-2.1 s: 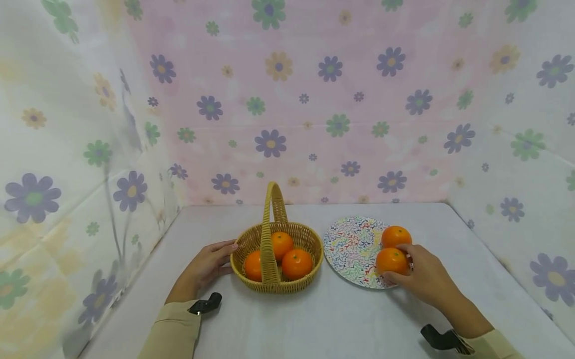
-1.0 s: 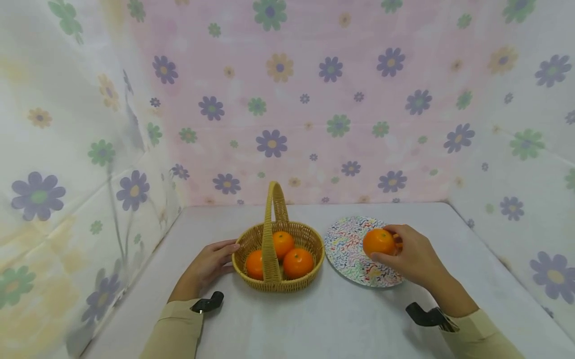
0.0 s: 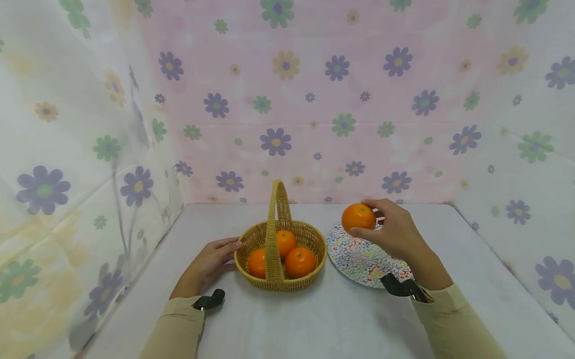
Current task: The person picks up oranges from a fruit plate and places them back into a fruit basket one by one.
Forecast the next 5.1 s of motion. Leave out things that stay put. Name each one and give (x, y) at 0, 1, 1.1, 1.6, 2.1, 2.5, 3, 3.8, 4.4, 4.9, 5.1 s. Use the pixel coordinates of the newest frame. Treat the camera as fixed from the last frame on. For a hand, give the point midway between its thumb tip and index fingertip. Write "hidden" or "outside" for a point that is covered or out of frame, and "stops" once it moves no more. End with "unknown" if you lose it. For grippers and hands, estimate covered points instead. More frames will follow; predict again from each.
orange: (358, 219) (334, 214) (332, 216) (316, 226) (311, 229) (309, 230) (306, 234) (303, 239) stops
right hand: (350, 217) (327, 211) (324, 214) (309, 225) (304, 227) (302, 228) (301, 232) (298, 237) stops

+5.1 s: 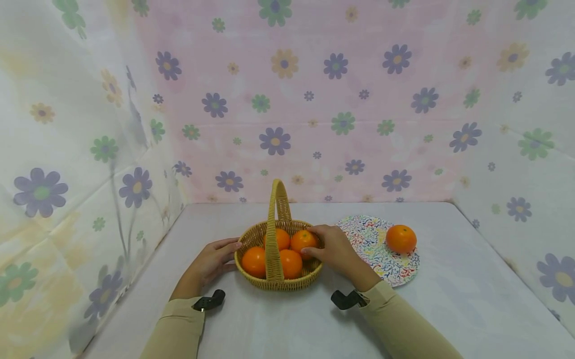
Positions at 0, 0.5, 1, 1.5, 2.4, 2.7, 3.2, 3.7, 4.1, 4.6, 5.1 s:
orange: (401, 239) (401, 239) (401, 239) (401, 239) (401, 239) (401, 239) (400, 239) (401, 238) (399, 236) (390, 227) (379, 222)
right hand: (298, 240) (303, 234) (318, 226) (342, 214) (375, 216) (383, 222) (385, 231) (387, 234) (386, 232) (378, 222) (368, 216)

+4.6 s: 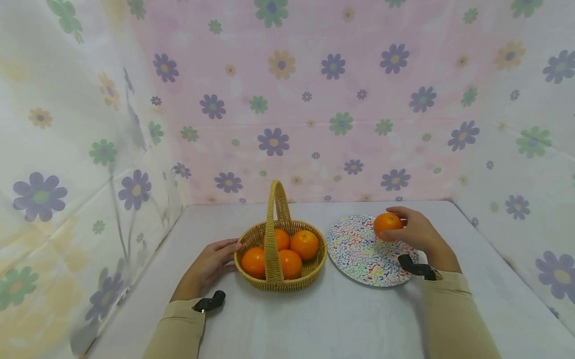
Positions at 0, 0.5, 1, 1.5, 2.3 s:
orange: (388, 226) (377, 221) (366, 218) (339, 218) (303, 229)
right hand: (377, 222) (367, 216) (354, 212) (329, 214) (293, 224)

